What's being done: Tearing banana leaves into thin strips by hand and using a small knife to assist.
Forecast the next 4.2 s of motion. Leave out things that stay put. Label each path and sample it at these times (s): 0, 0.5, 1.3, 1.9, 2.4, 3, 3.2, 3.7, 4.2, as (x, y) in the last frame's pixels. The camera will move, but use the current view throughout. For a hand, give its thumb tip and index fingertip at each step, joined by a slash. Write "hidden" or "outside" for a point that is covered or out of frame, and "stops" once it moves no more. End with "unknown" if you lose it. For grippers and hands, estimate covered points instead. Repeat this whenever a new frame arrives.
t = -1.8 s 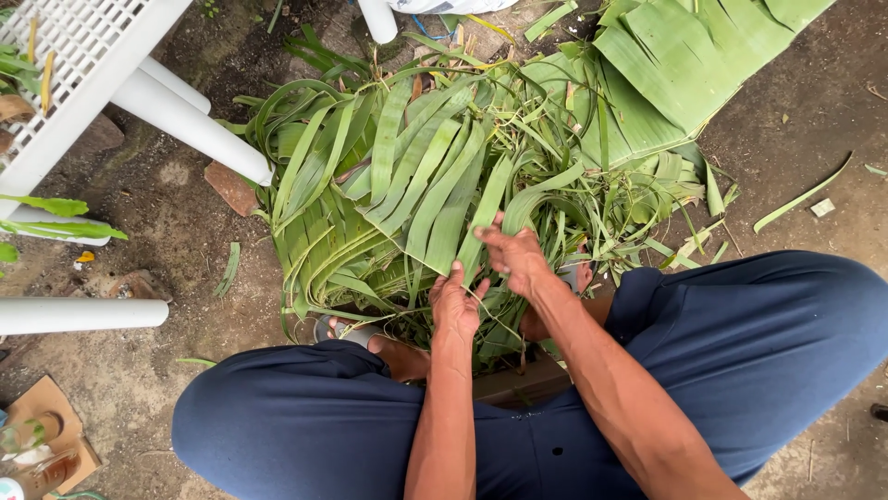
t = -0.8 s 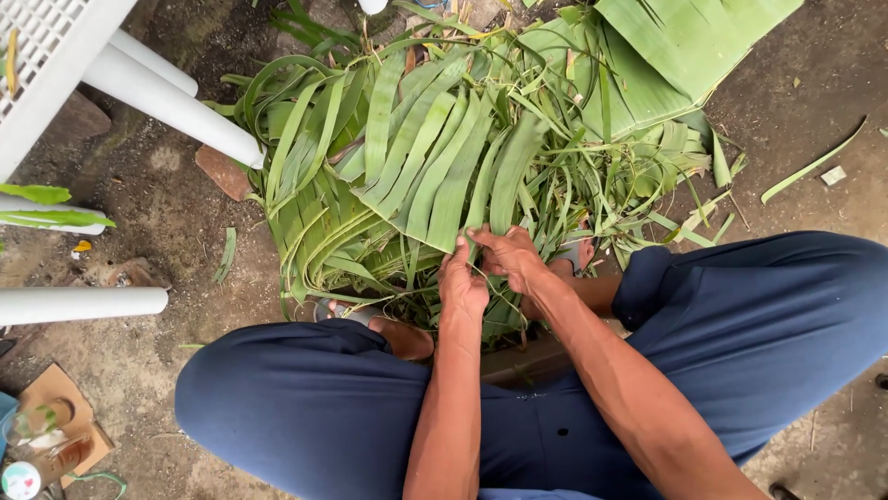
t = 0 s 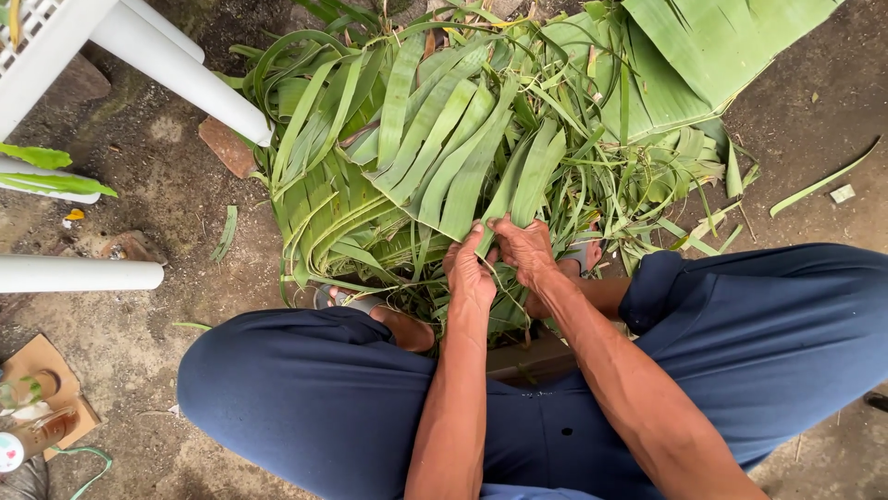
fringed banana leaf section: (444, 156) (444, 158) (440, 160) (438, 147) (449, 144) (449, 145) (449, 146) (442, 146) (460, 145)
bunch of torn banana leaf strips: (536, 178) (538, 177) (594, 130) (545, 150) (562, 172) (566, 173) (568, 173) (607, 150) (591, 153)
left hand: (480, 226)/(472, 226) (486, 225)/(477, 223) (480, 222)/(474, 221) (473, 212)/(466, 215) (480, 203)/(479, 213) (462, 201)/(472, 222) (455, 205)/(470, 219) (450, 221)/(474, 230) (451, 205)/(457, 212)
right hand: (493, 226)/(500, 225) (492, 224)/(499, 229) (567, 119)/(568, 129) (501, 192)/(517, 208) (506, 202)/(520, 203) (513, 196)/(526, 204) (515, 195)/(526, 200) (573, 157)/(581, 167) (562, 171)/(553, 171)

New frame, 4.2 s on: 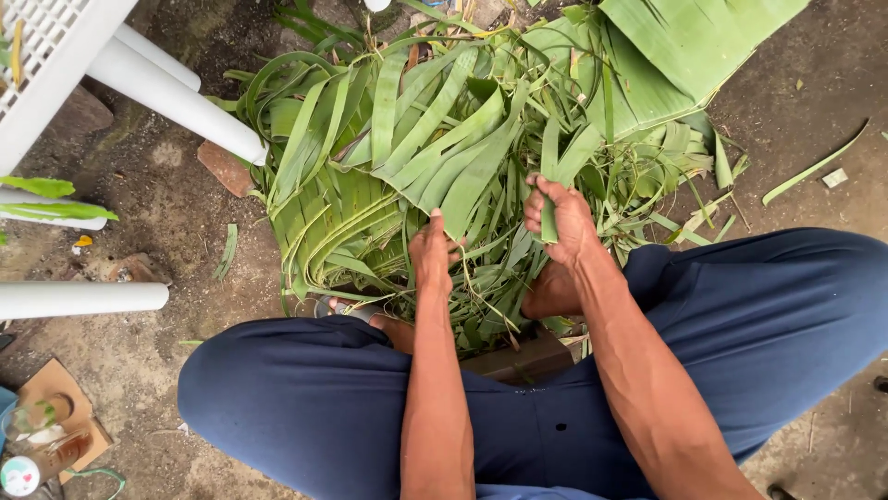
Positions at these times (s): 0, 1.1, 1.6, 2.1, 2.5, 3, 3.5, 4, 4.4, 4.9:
bunch of torn banana leaf strips: (566, 160) (531, 175) (530, 178) (529, 178) (530, 180) (589, 109) (714, 146) (544, 185) (543, 185) (565, 177)
left hand: (437, 218)/(444, 225) (468, 229)/(463, 218) (472, 232)/(464, 220) (473, 231)/(465, 220) (472, 233)/(466, 224) (458, 234)/(458, 229) (438, 229)/(438, 222) (448, 227)/(451, 221) (446, 222)/(458, 227) (462, 218)/(466, 239)
right hand: (539, 179)/(532, 179) (491, 218)/(495, 211) (490, 221)/(492, 214) (488, 222)/(491, 213) (491, 222)/(492, 222) (565, 113)/(575, 123) (663, 127)/(652, 134) (493, 205)/(499, 213) (493, 208)/(503, 218) (528, 181)/(527, 188)

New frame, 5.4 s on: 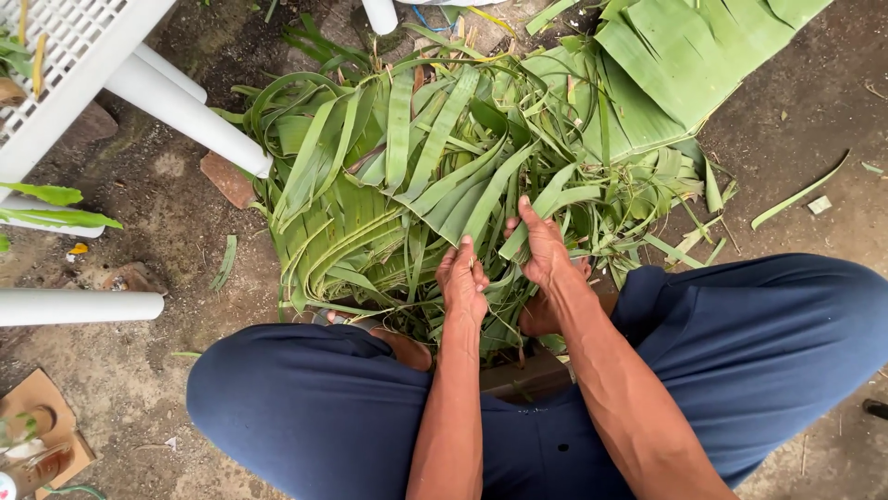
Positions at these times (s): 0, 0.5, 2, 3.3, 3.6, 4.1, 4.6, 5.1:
fringed banana leaf section: (451, 192) (457, 193) (449, 194) (459, 197) (458, 194) (445, 203) (462, 196) (466, 201)
bunch of torn banana leaf strips: (555, 197) (552, 203) (527, 194) (541, 193) (543, 189) (505, 185) (534, 181) (552, 179)
left hand: (466, 235)/(467, 256) (466, 233)/(474, 259) (475, 242)/(484, 251) (484, 243)/(499, 254) (467, 229)/(475, 229) (455, 276)/(462, 265) (460, 241)/(481, 241) (471, 249)/(476, 241)
right hand: (521, 200)/(520, 214) (498, 213)/(501, 229) (507, 215)/(495, 209) (501, 215)/(504, 232) (500, 211)/(507, 229) (464, 217)/(473, 225) (498, 213)/(506, 217) (507, 215)/(514, 225)

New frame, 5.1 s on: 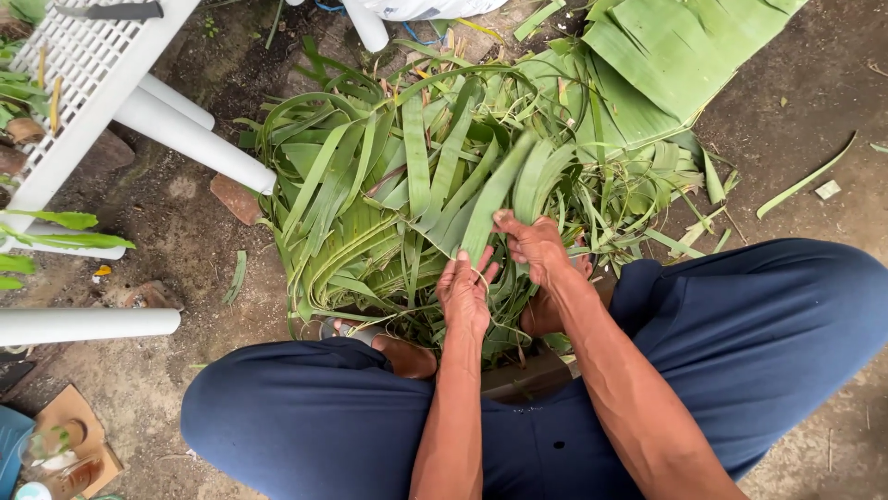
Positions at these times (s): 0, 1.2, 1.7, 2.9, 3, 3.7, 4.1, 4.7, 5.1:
bunch of torn banana leaf strips: (537, 181) (559, 169) (545, 180) (522, 192) stops
left hand: (463, 252)/(467, 245) (464, 267)/(467, 263) (466, 265)/(468, 262) (465, 260)/(468, 255) (468, 259)/(469, 255) (471, 249)/(469, 243) stops
right hand: (494, 217)/(502, 227) (508, 194)/(519, 204) (495, 216)/(504, 225) (486, 243)/(494, 237) (486, 243)/(494, 236) stops

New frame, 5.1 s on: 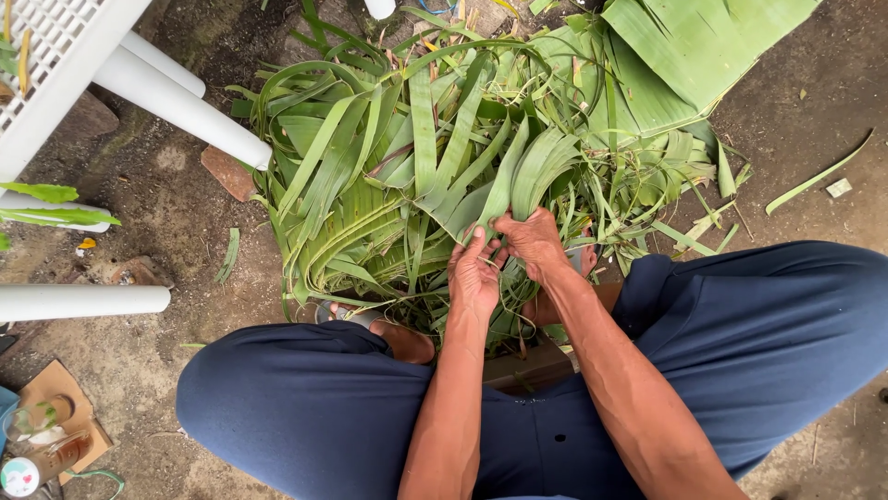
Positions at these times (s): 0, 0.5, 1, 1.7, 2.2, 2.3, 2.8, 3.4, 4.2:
bunch of torn banana leaf strips: (540, 171) (574, 145) (773, 111) (575, 191) (580, 186) (608, 180) (572, 185) stops
left hand: (480, 229)/(475, 226) (484, 227)/(481, 230) (470, 227)/(473, 232) (471, 222)/(472, 231) (476, 224)/(478, 243) (472, 232)/(475, 252) (476, 228)/(482, 254) (487, 230)/(488, 242) (517, 242)/(501, 241)
right hand: (496, 223)/(499, 214) (554, 167)/(553, 166) (697, 104)/(686, 112) (518, 204)/(526, 224) (532, 191)/(542, 209) (549, 184)/(557, 201) (526, 196)/(525, 203) (520, 206)/(513, 215) (535, 198)/(526, 204)

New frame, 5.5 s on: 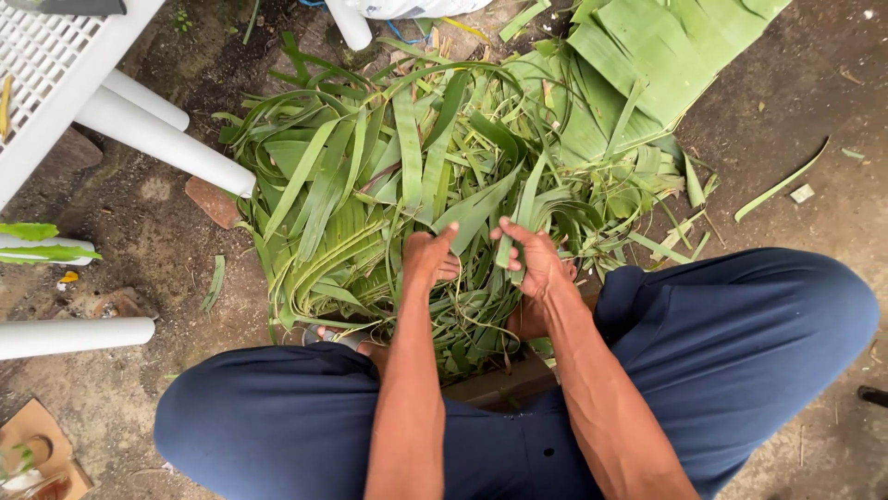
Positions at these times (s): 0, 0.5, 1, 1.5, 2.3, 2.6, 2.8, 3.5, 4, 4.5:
fringed banana leaf section: (444, 201) (428, 157) (420, 178) (411, 203) (414, 209) (412, 205) (414, 205) (411, 211) (408, 201) (407, 198)
bunch of torn banana leaf strips: (534, 206) (587, 141) (510, 159) (450, 178) (453, 181) (453, 183) (456, 182) (554, 1) (497, 183) (473, 178)
left hand: (449, 225)/(444, 247) (417, 207)/(431, 194) (423, 225)/(423, 212) (419, 258)/(418, 249) (422, 251)/(417, 243) (425, 247)/(417, 242) (429, 245)/(419, 242) (413, 255)/(418, 245) (404, 244)/(418, 236) (418, 245)/(420, 248)
right hand: (503, 219)/(500, 224) (541, 186)/(537, 190) (471, 194)/(470, 206) (424, 232)/(433, 227) (436, 235)/(441, 233) (438, 235)/(439, 232) (437, 233)/(440, 232) (534, 15)/(524, 24) (443, 202)/(457, 216) (439, 214)/(450, 224)

